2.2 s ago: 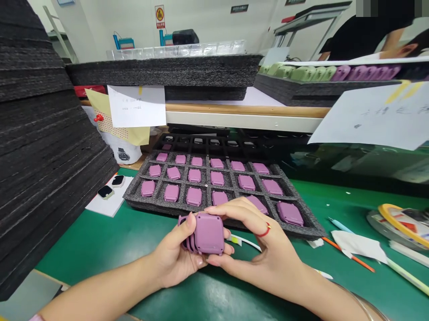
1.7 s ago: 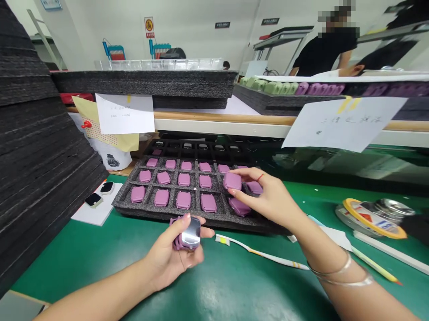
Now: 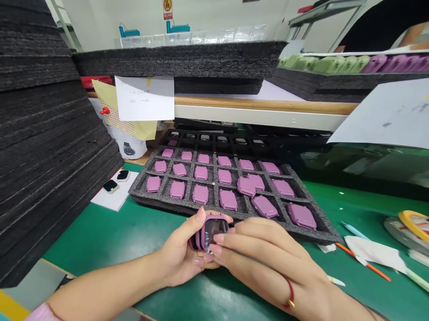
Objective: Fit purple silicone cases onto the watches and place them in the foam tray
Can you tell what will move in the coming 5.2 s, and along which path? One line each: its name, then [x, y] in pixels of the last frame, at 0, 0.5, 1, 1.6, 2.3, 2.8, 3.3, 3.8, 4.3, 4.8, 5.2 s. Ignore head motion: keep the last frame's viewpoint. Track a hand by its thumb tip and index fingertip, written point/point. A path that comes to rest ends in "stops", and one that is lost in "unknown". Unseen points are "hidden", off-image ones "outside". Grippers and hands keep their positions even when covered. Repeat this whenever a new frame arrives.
purple smartwatch: [214, 232] [221, 233] [259, 179] [253, 183] stops
purple smartwatch: [200, 236] [201, 236] [205, 230] [215, 227] [218, 229] [218, 232] [215, 229] [218, 238] [254, 178] stops
purple smartwatch: [193, 239] [192, 229] [193, 229] [199, 235] [201, 237] [199, 237] [198, 238] [199, 241] [210, 239] [216, 237] [218, 235]
clear screen film: hidden hidden hidden hidden [225, 219] [244, 204] [217, 228] hidden hidden hidden hidden
left hand: [207, 206]/[227, 222] [210, 208]/[228, 232] [218, 212]/[220, 223] [208, 201]/[226, 224] [208, 200]/[229, 226] [207, 202]/[232, 222] [209, 204]/[229, 224] [210, 203]/[234, 240] [229, 214]/[224, 233] [221, 207]/[231, 235] [210, 202]/[235, 231]

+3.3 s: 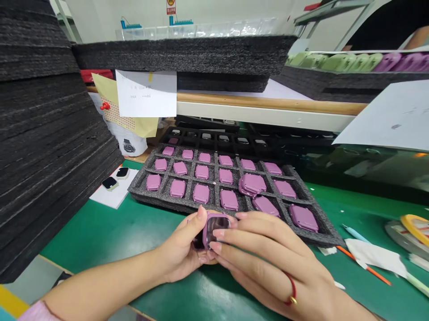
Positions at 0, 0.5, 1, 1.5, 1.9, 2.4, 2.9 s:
purple smartwatch: [217, 230] [220, 239] [257, 178] stops
purple smartwatch: [199, 239] [200, 242] [210, 240] [217, 237] stops
clear screen film: hidden hidden hidden hidden [245, 221] [271, 206] [220, 237]
left hand: [211, 204]/[231, 225] [212, 203]/[235, 241] [231, 215]/[224, 234] [223, 208]/[232, 236] [212, 202]/[237, 233] [209, 202]/[240, 231] [210, 202]/[232, 234]
right hand: [222, 260]/[211, 243] [221, 251]/[218, 218] [253, 181]/[256, 168] [220, 261]/[229, 245] [252, 215]/[256, 224] [272, 210]/[276, 211] [247, 268]/[217, 258]

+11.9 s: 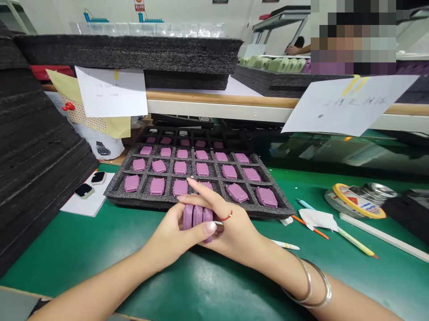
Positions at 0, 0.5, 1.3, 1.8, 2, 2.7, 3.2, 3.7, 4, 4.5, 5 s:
purple smartwatch: [208, 221] [213, 224] [213, 223] [212, 223] [216, 223] [212, 227] [217, 236] [223, 225] [221, 230] [219, 227] [214, 233]
purple smartwatch: [198, 218] [202, 222] [203, 221] [202, 221] [206, 220] [201, 225] [206, 235] [212, 223] [210, 228] [208, 225] [203, 228]
purple smartwatch: [188, 217] [191, 222] [193, 220] [193, 219] [194, 219] [190, 224] [193, 237] [198, 222] [196, 227] [194, 223] [191, 227]
left hand: [222, 226]/[211, 213] [230, 253]/[215, 210] [229, 257]/[214, 221] [212, 219]/[211, 210] [215, 235]/[215, 211] [225, 247]/[212, 223] [218, 246]/[224, 219] [224, 267]/[200, 182] [229, 262]/[218, 216] [213, 230]/[211, 215] [214, 235]/[209, 217]
right hand: [189, 232]/[189, 179] [185, 244]/[190, 175] [188, 236]/[194, 178] [190, 235]/[195, 176] [192, 242]/[192, 180] [190, 252]/[191, 188] [226, 211]/[189, 180] [191, 242]/[205, 172] [191, 247]/[196, 187] [191, 243]/[199, 178] [189, 241]/[196, 180]

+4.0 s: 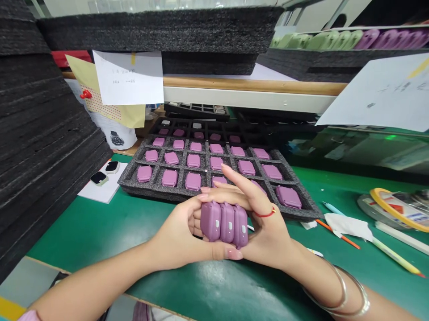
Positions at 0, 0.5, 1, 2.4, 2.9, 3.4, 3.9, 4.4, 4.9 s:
purple smartwatch: [241, 226] [239, 222] [232, 227] [236, 220] [212, 219] [210, 213] [210, 216] [209, 219] [207, 219]
purple smartwatch: [227, 223] [225, 220] [219, 222] [222, 217] [198, 222] [196, 218] [193, 222] stops
purple smartwatch: [211, 220] [210, 216] [206, 221] [207, 214] [187, 212] [185, 213] [183, 215] [181, 217] [182, 219]
left hand: [248, 260]/[236, 211] [232, 226]/[227, 210] [231, 230]/[224, 212] [241, 260]/[217, 176] [206, 194]/[219, 206] [198, 186]/[220, 207] [195, 189]/[224, 200] [192, 189]/[223, 203] [193, 192]/[225, 207]
right hand: [205, 240]/[215, 178] [205, 237]/[219, 169] [202, 235]/[216, 170] [205, 232]/[224, 157] [214, 218]/[222, 221] [212, 222]/[214, 225] [227, 221]/[234, 187] [227, 224]/[242, 168] [243, 252]/[208, 246]

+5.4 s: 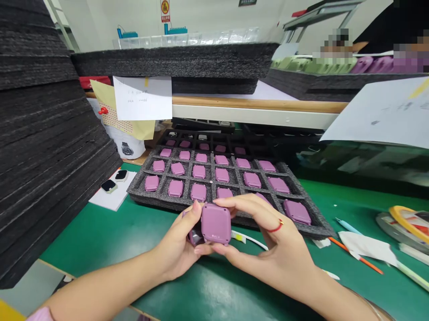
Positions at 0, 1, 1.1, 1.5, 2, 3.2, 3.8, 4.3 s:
purple smartwatch: [216, 224] [240, 184] [242, 181] stops
purple smartwatch: [196, 234] [219, 229] [219, 228] [218, 230] [217, 229] [216, 230] [244, 175] [245, 176]
purple smartwatch: [188, 225] [199, 236] [199, 236] [197, 239] [197, 238] [197, 236] [220, 247] [215, 227]
clear screen film: hidden hidden hidden [238, 211] [235, 200] hidden hidden hidden
left hand: [203, 201]/[217, 219] [212, 203]/[231, 222] [210, 200]/[228, 226] [209, 202]/[234, 222] [207, 202]/[234, 220] [210, 200]/[225, 220] [228, 214]/[241, 247] [206, 199]/[228, 226]
right hand: [214, 235]/[213, 206] [233, 216]/[233, 194] [219, 250]/[225, 225] [246, 202]/[252, 213] [253, 217]/[245, 209] [219, 235]/[214, 205] [244, 178]/[246, 162] [218, 238]/[220, 241]

